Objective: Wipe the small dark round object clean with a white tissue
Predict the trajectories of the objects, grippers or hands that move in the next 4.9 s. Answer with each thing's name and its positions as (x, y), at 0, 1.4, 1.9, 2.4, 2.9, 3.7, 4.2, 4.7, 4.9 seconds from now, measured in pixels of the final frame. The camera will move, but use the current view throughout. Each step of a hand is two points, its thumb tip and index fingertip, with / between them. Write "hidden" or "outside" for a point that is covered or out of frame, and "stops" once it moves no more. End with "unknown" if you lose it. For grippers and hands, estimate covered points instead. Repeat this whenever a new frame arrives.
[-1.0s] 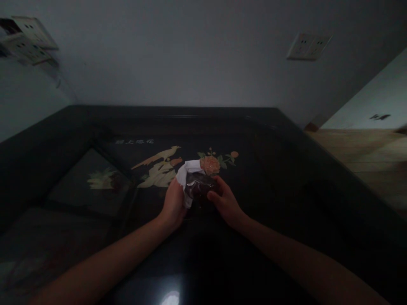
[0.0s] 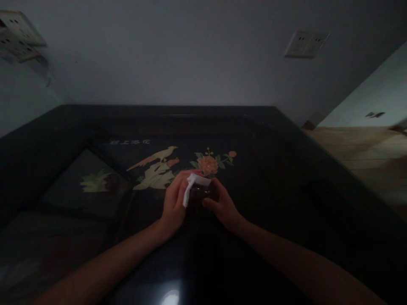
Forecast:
small dark round glossy object: (200, 196) (198, 194) (197, 194) (197, 194) (193, 189) (202, 185) (199, 191) (199, 192) (192, 193)
white tissue: (192, 182) (184, 176) (205, 200) (188, 174) (181, 175) (189, 184) (185, 177) (187, 177) (185, 172)
left hand: (189, 180)/(200, 180) (189, 176)/(194, 174) (200, 196)/(214, 195) (188, 176)/(191, 173) (188, 175)/(194, 168) (186, 181)/(188, 169) (188, 176)/(193, 173) (188, 175)/(195, 174) (191, 171)/(196, 171)
right hand: (200, 202)/(205, 188) (202, 200)/(205, 186) (198, 202)/(205, 188) (202, 205)/(204, 186) (202, 193)/(209, 173) (197, 202)/(205, 173) (201, 206)/(200, 178) (202, 204)/(196, 180) (200, 210)/(196, 179)

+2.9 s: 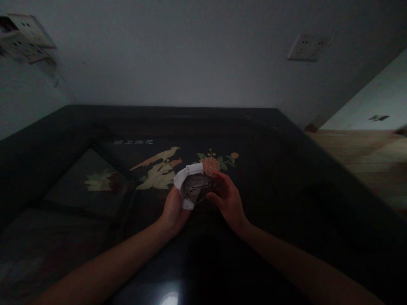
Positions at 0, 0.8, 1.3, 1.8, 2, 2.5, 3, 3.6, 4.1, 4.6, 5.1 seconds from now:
small dark round glossy object: (195, 189) (204, 186) (201, 191) (202, 193) (195, 193) (202, 192) (201, 191) (199, 191) stops
white tissue: (184, 175) (191, 184) (188, 178) (190, 177) (188, 172) (191, 185) (209, 195) (187, 176) (208, 201) stops
left hand: (191, 175)/(197, 168) (189, 181)/(191, 169) (191, 177)/(196, 173) (192, 175)/(198, 174) (194, 172)/(199, 172) (193, 176)/(202, 177) (209, 204)/(224, 196) (186, 176)/(191, 173) (208, 203)/(217, 195) unknown
right hand: (205, 194)/(212, 173) (199, 202)/(207, 174) (203, 206)/(203, 178) (205, 204)/(199, 181) (203, 211)/(199, 180) (203, 206)/(197, 182) (206, 198)/(202, 189) (208, 199)/(199, 186) (202, 199)/(197, 190) (208, 201)/(195, 188) (202, 201)/(198, 191)

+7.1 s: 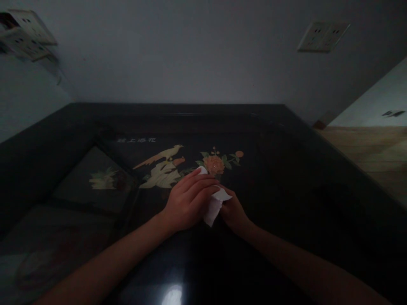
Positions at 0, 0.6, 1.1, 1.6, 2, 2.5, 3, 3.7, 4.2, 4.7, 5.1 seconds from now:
small dark round glossy object: (201, 195) (200, 195) (214, 198) (206, 197) (204, 197) (201, 198) (205, 197) (207, 193) (220, 187) stops
white tissue: (214, 202) (194, 172) (206, 195) (197, 182) (212, 206) (193, 178) (200, 179) (199, 176) (208, 188) (217, 199) (213, 191)
left hand: (210, 198)/(222, 191) (193, 171)/(203, 175) (203, 185)/(213, 183) (196, 176)/(204, 179) (205, 196)/(220, 193) (193, 176)/(201, 180) (195, 173)/(203, 183) (195, 170)/(203, 171) (208, 185)/(213, 178) (213, 194)/(227, 177) (210, 191)/(217, 178)
right hand: (206, 200)/(206, 194) (207, 203)/(202, 188) (203, 202)/(202, 189) (205, 205)/(200, 189) (205, 201)/(202, 191) (207, 206)/(200, 192) (202, 206)/(201, 189) (215, 193)/(207, 183) (228, 178)/(218, 174) (216, 192)/(212, 183) (224, 182)/(215, 178)

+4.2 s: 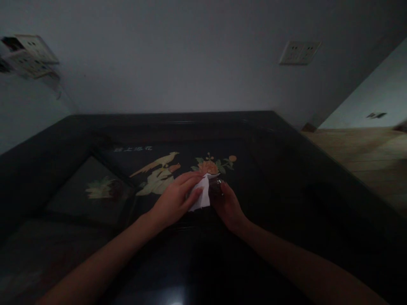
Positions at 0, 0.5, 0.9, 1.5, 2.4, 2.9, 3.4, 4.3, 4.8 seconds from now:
white tissue: (202, 192) (209, 201) (207, 195) (205, 188) (208, 191) (207, 189) (212, 195) (212, 196) (209, 189)
left hand: (202, 189)/(206, 182) (206, 197)/(219, 181) (204, 195)/(210, 182) (205, 191)/(208, 177) (204, 198)/(213, 183) (208, 196)/(209, 175) (208, 199)/(217, 179) (207, 201)/(216, 179) (205, 194)/(206, 180)
right hand: (220, 182)/(212, 178) (209, 195)/(205, 187) (216, 186)/(208, 182) (214, 185)/(207, 178) (217, 185)/(209, 179) (215, 186)/(208, 182) (212, 190)/(208, 181) (208, 196)/(205, 185) (217, 184)/(211, 186)

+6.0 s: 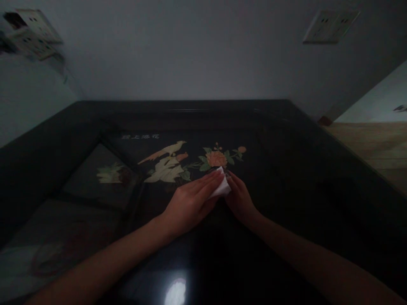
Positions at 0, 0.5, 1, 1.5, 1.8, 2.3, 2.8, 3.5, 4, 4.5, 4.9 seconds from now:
white tissue: (221, 185) (214, 189) (225, 186) (223, 188) (225, 188) (227, 192) (218, 191) (220, 193) (220, 195) (224, 186) (229, 188)
left hand: (215, 196)/(225, 177) (213, 187)/(211, 170) (217, 193)/(226, 170) (218, 196)/(221, 179) (219, 192)/(224, 168) (219, 201)/(223, 179) (215, 190)/(213, 173) (215, 193)/(216, 176) (216, 191)/(217, 177) (220, 189)/(224, 165) (222, 191)/(231, 169)
right hand: (223, 178)/(216, 172) (226, 175)/(218, 174) (220, 183)/(217, 174) (231, 173)/(221, 173) (221, 184)/(219, 176) (228, 177)/(220, 175) (224, 176)/(219, 176) (227, 175)/(220, 175) (226, 176)/(220, 175) (221, 183)/(217, 180) (222, 183)/(219, 178)

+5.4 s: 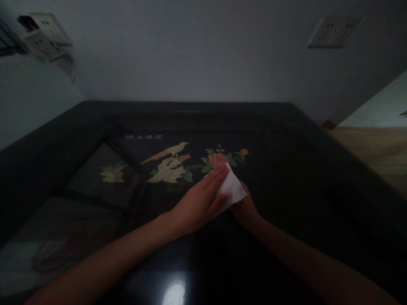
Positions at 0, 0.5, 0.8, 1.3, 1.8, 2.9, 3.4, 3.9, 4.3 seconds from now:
white tissue: (230, 188) (225, 188) (229, 188) (225, 200) (222, 191) (225, 191) (232, 199) (221, 193) (233, 201)
left hand: (227, 194)/(229, 170) (221, 188)/(224, 168) (224, 193)/(228, 169) (221, 209)/(216, 182) (220, 192)/(217, 172) (221, 190)/(223, 172) (222, 207)/(227, 184) (219, 189)/(218, 173) (223, 210)/(223, 186)
right hand: (226, 184)/(223, 180) (225, 184)/(222, 179) (230, 179)/(224, 177) (237, 175)/(224, 181) (234, 176)/(223, 181) (227, 179)/(221, 181) (233, 177)/(223, 180) (228, 177)/(221, 181) (234, 176)/(223, 178)

